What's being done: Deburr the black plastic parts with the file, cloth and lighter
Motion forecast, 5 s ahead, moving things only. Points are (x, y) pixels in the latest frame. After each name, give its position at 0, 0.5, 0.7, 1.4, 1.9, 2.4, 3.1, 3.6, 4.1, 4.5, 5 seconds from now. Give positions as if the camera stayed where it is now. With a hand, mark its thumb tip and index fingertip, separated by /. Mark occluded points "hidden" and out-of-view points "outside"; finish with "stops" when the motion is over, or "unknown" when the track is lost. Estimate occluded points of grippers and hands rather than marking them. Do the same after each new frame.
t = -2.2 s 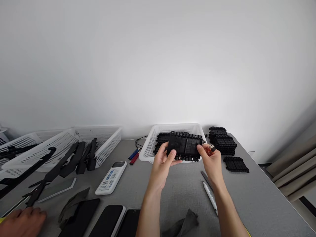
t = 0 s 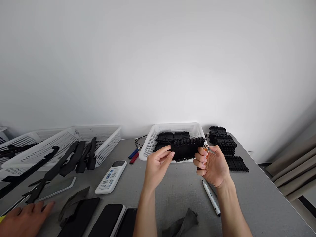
black ribbed plastic plate: (187, 149) (195, 148) (195, 150) (186, 144) (190, 152) (187, 150) (190, 147) (191, 148) (189, 148) (191, 148) (178, 142)
orange lighter: (206, 155) (189, 164) (186, 168) (209, 150) (211, 149) (212, 150) (190, 162) (192, 161) (196, 158) (193, 159) (206, 155)
left hand: (175, 153)/(173, 146) (181, 154)/(184, 148) (181, 153)/(181, 147) (183, 156)/(176, 146) (180, 151)/(183, 155) (181, 150)/(182, 145) (183, 152)/(184, 145) (184, 153)/(183, 144) (182, 153)/(182, 145) (183, 153)/(183, 145) (170, 146)/(169, 138)
right hand: (209, 148)/(208, 157) (192, 155)/(191, 165) (188, 155)/(186, 170) (199, 145)/(198, 149) (200, 145)/(200, 149) (203, 146)/(203, 146) (190, 154)/(190, 163) (191, 155)/(192, 162) (196, 151)/(195, 159) (192, 151)/(192, 161) (198, 145)/(199, 156)

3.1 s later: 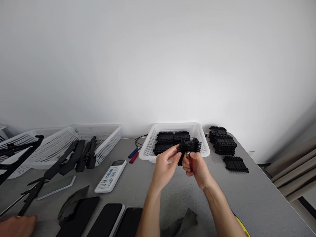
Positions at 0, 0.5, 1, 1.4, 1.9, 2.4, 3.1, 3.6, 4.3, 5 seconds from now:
black ribbed plastic plate: (189, 147) (190, 148) (188, 148) (190, 148) (177, 142) (186, 156) (183, 142) (190, 144) (192, 145) (184, 143)
orange lighter: (190, 162) (191, 161) (196, 158) (193, 160) (205, 156) (210, 152) (217, 146) (187, 167) (188, 166) (197, 160)
left hand: (182, 152)/(184, 145) (183, 153)/(182, 144) (182, 153)/(181, 145) (183, 153)/(182, 145) (170, 146)/(169, 138) (174, 150)/(176, 141) (177, 149)/(174, 142) (180, 153)/(177, 143) (180, 153)/(178, 146) (175, 151)/(171, 142)
right hand: (189, 154)/(190, 163) (190, 155)/(191, 162) (196, 151)/(195, 159) (192, 152)/(192, 161) (198, 145)/(199, 156) unknown

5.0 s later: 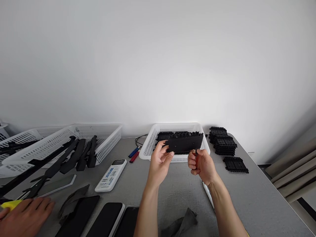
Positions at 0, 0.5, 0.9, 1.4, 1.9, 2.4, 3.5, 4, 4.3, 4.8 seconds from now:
black ribbed plastic plate: (184, 143) (181, 141) (175, 139) (179, 151) (187, 157) (191, 151) (179, 150) (180, 148) (183, 149) (183, 150)
orange lighter: (197, 160) (194, 160) (188, 175) (189, 193) (192, 193) stops
metal file with yellow-black handle: (224, 203) (224, 203) (224, 203) (224, 203) (224, 203) (224, 203) hidden (227, 146) (210, 143) (189, 154)
left hand: (175, 150)/(172, 141) (174, 149)/(169, 143) (170, 148)/(164, 144) (171, 154)/(163, 158) (174, 160)/(175, 170) (180, 155)/(176, 139) (171, 149)/(166, 141) (172, 147)/(166, 140) (174, 148)/(168, 140) (176, 150)/(174, 143)
right hand: (195, 152)/(194, 158) (194, 150)/(188, 158) (185, 176)/(184, 182) (189, 192)/(186, 183) (202, 150)/(197, 146) (204, 147)/(202, 143) unknown

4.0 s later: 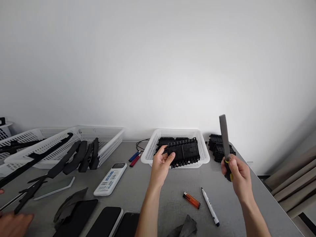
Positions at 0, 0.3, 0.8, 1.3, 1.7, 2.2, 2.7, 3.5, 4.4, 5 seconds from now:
metal file with yellow-black handle: (227, 151) (212, 149) (191, 158) (197, 153) (197, 153) (200, 153) (204, 150) (197, 155) (205, 149) (201, 152)
left hand: (176, 151)/(169, 144) (177, 152)/(171, 144) (179, 154)/(177, 148) (178, 153)/(173, 147) (178, 154)/(173, 147) (179, 154)/(172, 146) (177, 154)/(169, 145) (177, 154)/(169, 146) (177, 154)/(169, 146) (178, 154)/(172, 146)
right hand: (230, 160)/(227, 173) (214, 154)/(217, 168) (195, 159)/(209, 166) (200, 157)/(213, 165) (201, 156)/(215, 166) (204, 156)/(217, 166) (207, 154)/(221, 164) (202, 157)/(217, 167) (208, 153)/(221, 164) (205, 156)/(218, 166)

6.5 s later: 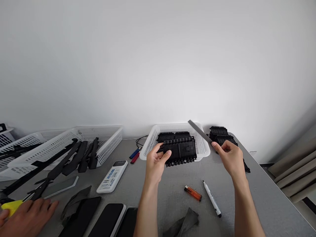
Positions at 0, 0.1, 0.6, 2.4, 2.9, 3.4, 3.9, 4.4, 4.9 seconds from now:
black ribbed plastic plate: (179, 151) (181, 152) (186, 155) (187, 163) (188, 162) (192, 161) (183, 157) (185, 159) (177, 154)
metal file with yellow-black handle: (208, 139) (210, 134) (216, 130) (207, 141) (208, 141) (210, 140) (213, 139) (205, 142) (185, 154)
left hand: (173, 150)/(165, 142) (175, 150)/(169, 142) (180, 152)/(177, 146) unknown
right hand: (213, 143)/(224, 154) (215, 141)/(218, 152) (201, 145)/(211, 141) (195, 155)/(204, 151) (196, 155)/(205, 152) (197, 155)/(207, 152) (201, 152)/(207, 152) (197, 151)/(199, 154) (190, 157)/(194, 171)

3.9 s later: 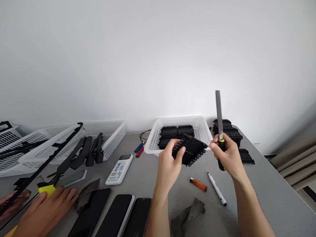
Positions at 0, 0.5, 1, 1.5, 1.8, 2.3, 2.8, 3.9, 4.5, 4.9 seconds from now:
black ribbed plastic plate: (189, 150) (192, 152) (183, 147) (181, 146) (181, 147) (182, 147) (181, 146) (180, 147) (180, 145) (188, 147)
metal file with yellow-black handle: (220, 132) (212, 134) (191, 148) (191, 144) (189, 146) (193, 142) (194, 141) (190, 144) (202, 141) (210, 134)
left hand: (186, 146)/(186, 144) (192, 149)/(189, 143) (186, 144)/(179, 139) (183, 144)/(177, 141) (184, 144)/(177, 140) (182, 144)/(175, 140) (182, 143)/(175, 140) (182, 144)/(174, 141) (178, 142)/(166, 135) (183, 144)/(179, 140)
right hand: (208, 145)/(213, 144) (204, 144)/(205, 147) (197, 150)/(201, 164) (196, 148)/(200, 163) (196, 149)/(200, 162) (198, 147)/(205, 162) (200, 147)/(208, 161) (197, 147)/(204, 162) (195, 148)/(202, 155) (205, 141)/(206, 140)

